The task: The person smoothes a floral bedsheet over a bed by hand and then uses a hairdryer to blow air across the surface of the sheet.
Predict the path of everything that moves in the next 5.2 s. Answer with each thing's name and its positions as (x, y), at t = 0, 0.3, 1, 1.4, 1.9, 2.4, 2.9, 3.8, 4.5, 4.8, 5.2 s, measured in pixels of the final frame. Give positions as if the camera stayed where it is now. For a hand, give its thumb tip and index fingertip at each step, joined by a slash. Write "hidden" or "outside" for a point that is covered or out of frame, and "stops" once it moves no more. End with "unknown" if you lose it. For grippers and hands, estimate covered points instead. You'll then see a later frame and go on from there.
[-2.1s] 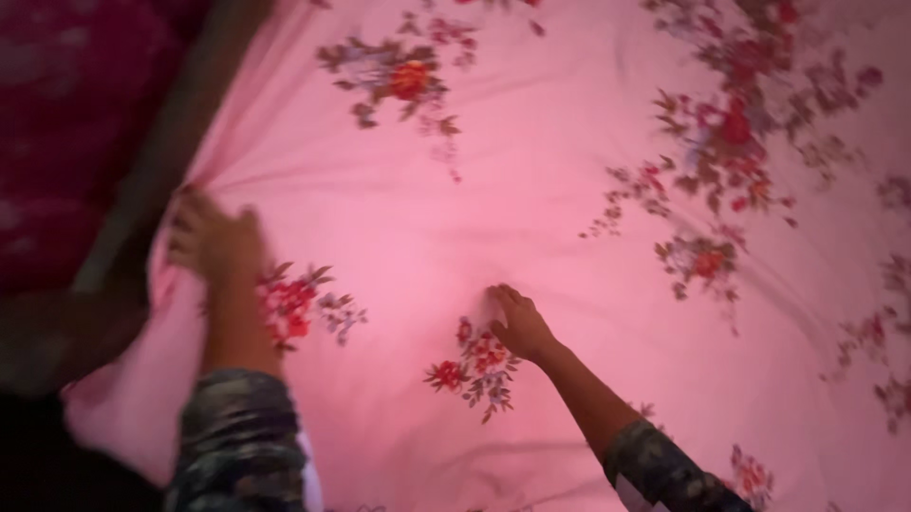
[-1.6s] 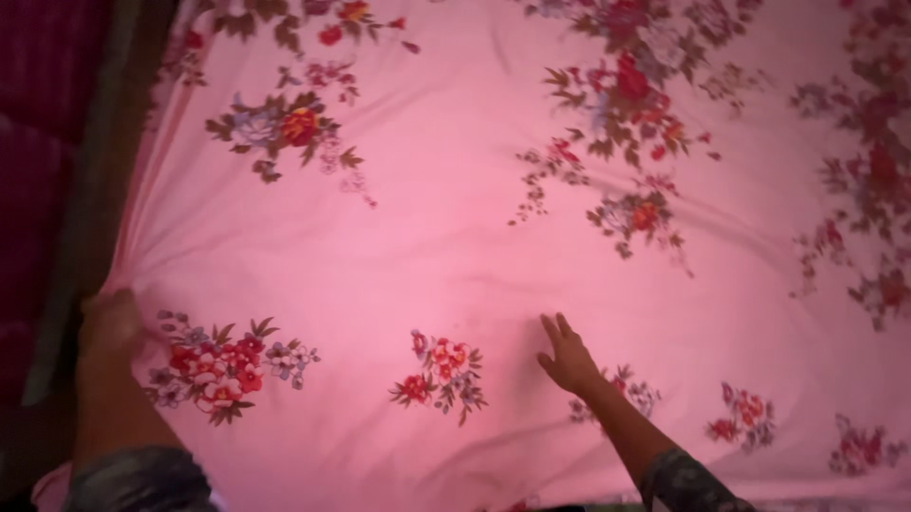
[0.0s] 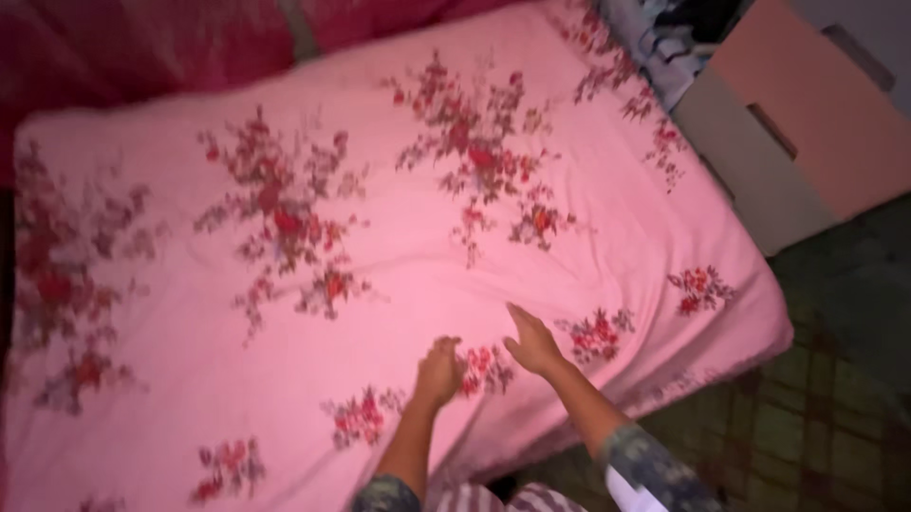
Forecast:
black handheld hairdryer: hidden hidden outside outside outside outside outside outside outside outside (597, 10)
left hand: (461, 362)/(457, 341) (492, 343)/(488, 321) (555, 262)/(546, 241) (541, 244)/(535, 233) (513, 185)/(514, 172) (534, 195)/(533, 183) (560, 117)/(556, 108) (539, 149)/(536, 147) (520, 122)/(521, 118) (507, 144)/(508, 142) (502, 136)/(500, 135)
right hand: (506, 339)/(511, 302) (528, 327)/(534, 295) (604, 274)/(602, 244) (597, 236)/(594, 211) (563, 164)/(567, 149) (599, 166)/(598, 164) (604, 103)/(601, 98) (692, 52)/(684, 59) (591, 97)/(598, 96) (581, 78)/(581, 85) (579, 108)/(585, 111)

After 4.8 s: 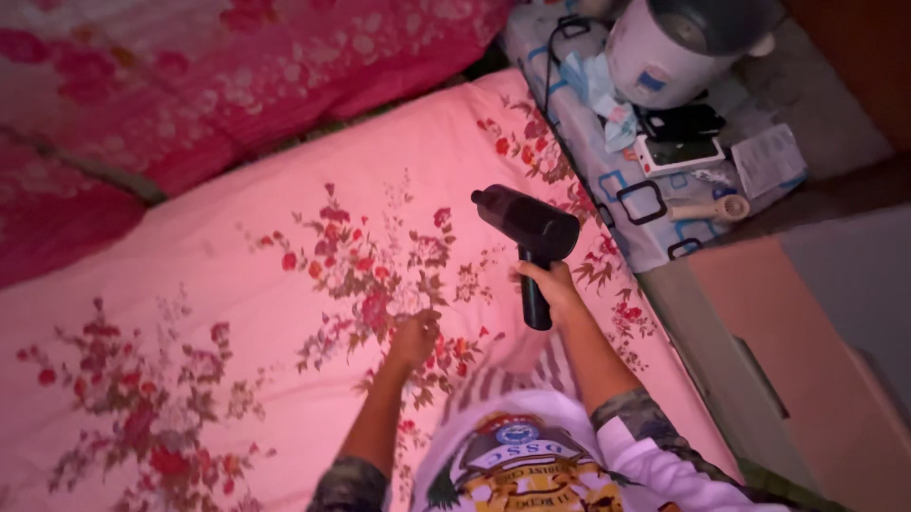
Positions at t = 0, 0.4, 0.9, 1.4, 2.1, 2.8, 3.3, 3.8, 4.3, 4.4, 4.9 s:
black handheld hairdryer: (532, 228) (531, 224) (493, 195) (364, 211) (360, 188) (450, 139) (488, 113) (455, 120) (319, 199) (330, 192) (404, 138)
left hand: (435, 324)/(437, 312) (429, 312)/(427, 302) (464, 325)/(459, 319) (381, 307)/(379, 300) (396, 311)/(390, 305) (407, 280)/(405, 272) (401, 285)/(397, 276) (407, 280)/(405, 273) (345, 276)/(337, 264) (349, 281)/(343, 270) (384, 268)/(384, 260)
right hand: (518, 265)/(519, 263) (521, 266)/(528, 264) (506, 253)/(510, 244) (395, 263)/(406, 243) (396, 233)/(400, 215) (472, 188)/(483, 188) (507, 164)/(514, 164) (479, 178)/(488, 180) (339, 244)/(351, 230) (354, 237)/(364, 229) (426, 189)/(434, 191)

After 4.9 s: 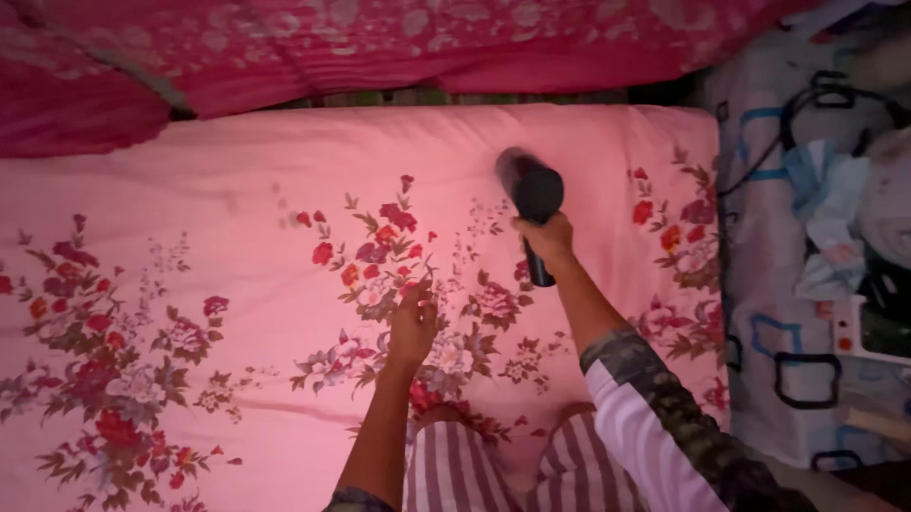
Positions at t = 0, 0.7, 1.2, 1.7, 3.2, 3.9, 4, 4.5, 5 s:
black handheld hairdryer: (532, 189) (630, 189) (660, 199) (698, 191) (589, 228) (700, 246) (708, 247) (686, 254) (422, 279)
left hand: (427, 298)/(430, 285) (460, 285)/(457, 268) (459, 298)/(453, 279) (426, 305)/(423, 290) (451, 311)/(446, 298) (451, 296)/(446, 281) (446, 295)/(441, 281) (441, 296)/(436, 282) (428, 304)/(414, 293)
right hand: (513, 221)/(521, 226) (601, 219)/(611, 221) (627, 227)/(645, 226) (660, 217)/(672, 228) (571, 259)/(581, 267) (663, 271)/(670, 271) (670, 273)/(680, 271) (660, 288)/(684, 275) (455, 326)/(453, 293)

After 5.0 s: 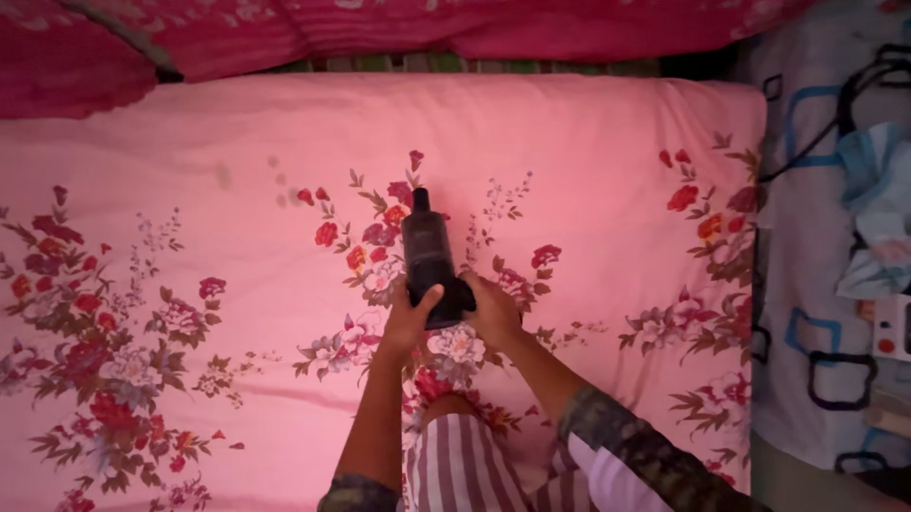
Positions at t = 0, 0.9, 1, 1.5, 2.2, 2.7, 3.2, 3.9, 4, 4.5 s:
black handheld hairdryer: (430, 262) (474, 251) (458, 249) (521, 236) (477, 238) (498, 238) (464, 224) (439, 219) (420, 216) (534, 200)
left hand: (436, 289)/(421, 276) (451, 300)/(448, 289) (438, 299)/(433, 286) (459, 297)/(453, 282) (436, 291)/(431, 275) (446, 296)/(444, 277) (425, 299)/(422, 279) (420, 288)/(411, 264) (405, 288)/(395, 263) (450, 290)/(442, 268)
right hand: (464, 312)/(462, 278) (509, 302)/(505, 259) (488, 295)/(484, 252) (544, 286)/(549, 244) (506, 281)/(503, 242) (528, 286)/(527, 243) (493, 269)/(493, 228) (471, 259)/(466, 219) (454, 258)/(447, 214) (558, 248)/(563, 207)

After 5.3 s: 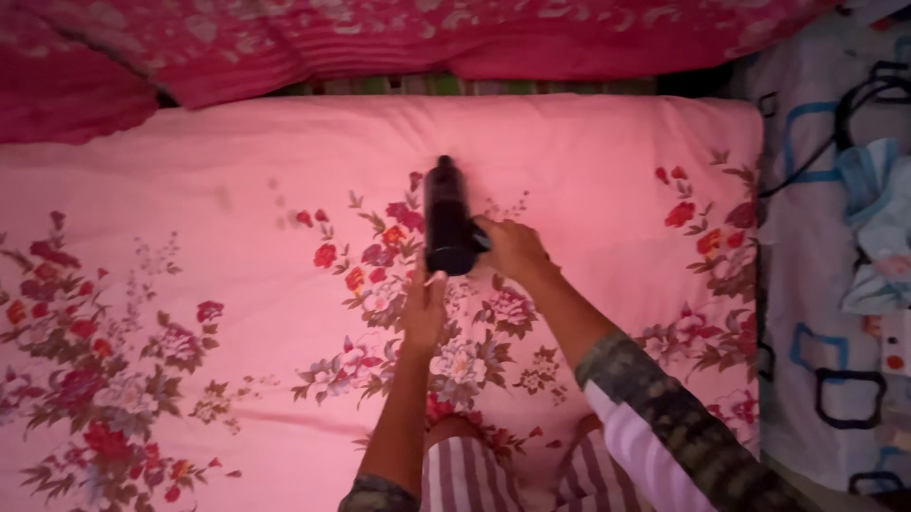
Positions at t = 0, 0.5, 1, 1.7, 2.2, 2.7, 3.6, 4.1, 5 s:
black handheld hairdryer: (448, 220) (516, 208) (425, 210) (581, 183) (551, 214) (519, 233) (532, 251) (518, 254) (610, 246)
left hand: (441, 275)/(419, 249) (494, 274)/(480, 248) (419, 268)/(399, 241) (519, 275)/(509, 246) (494, 272)/(490, 249) (460, 282)/(461, 269) (477, 291)/(485, 275) (504, 303)/(493, 277) (517, 296)/(513, 275)
right hand: (480, 259)/(474, 219) (537, 254)/(542, 214) (458, 248)/(453, 212) (600, 230)/(608, 191) (577, 267)/(580, 218) (546, 276)/(547, 236) (566, 300)/(563, 253) (549, 297)/(544, 257) (628, 303)/(641, 259)

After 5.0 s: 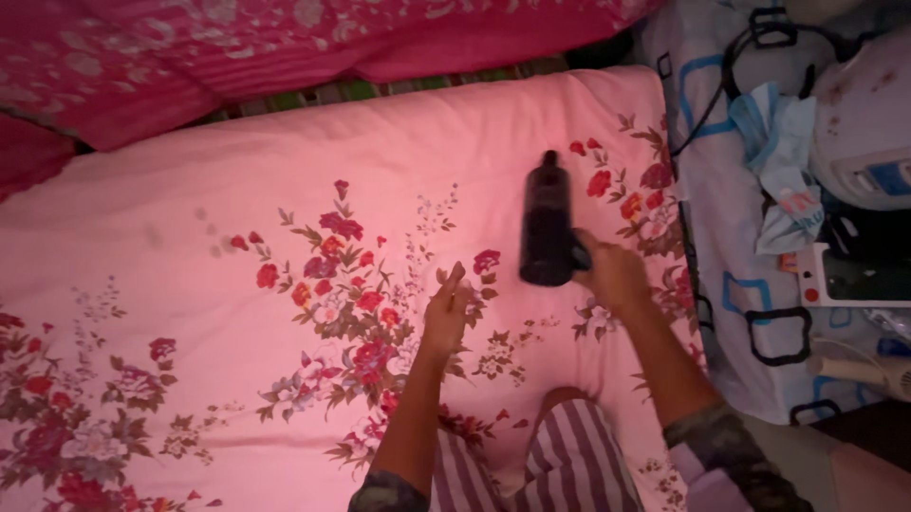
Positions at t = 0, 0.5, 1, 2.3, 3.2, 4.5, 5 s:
black handheld hairdryer: (547, 223) (406, 261) (468, 247) (554, 242) (442, 267) (601, 239) (445, 296)
left hand: (466, 285)/(462, 265) (387, 301)/(390, 288) (453, 282)/(447, 267) (496, 312)/(494, 292) (429, 301)/(423, 289) (586, 280)/(574, 261) (433, 344)/(426, 329)
right hand: (571, 276)/(578, 232) (442, 295)/(431, 257) (507, 281)/(495, 246) (567, 296)/(590, 267) (475, 299)/(472, 265) (631, 284)/(631, 238) (486, 325)/(473, 288)

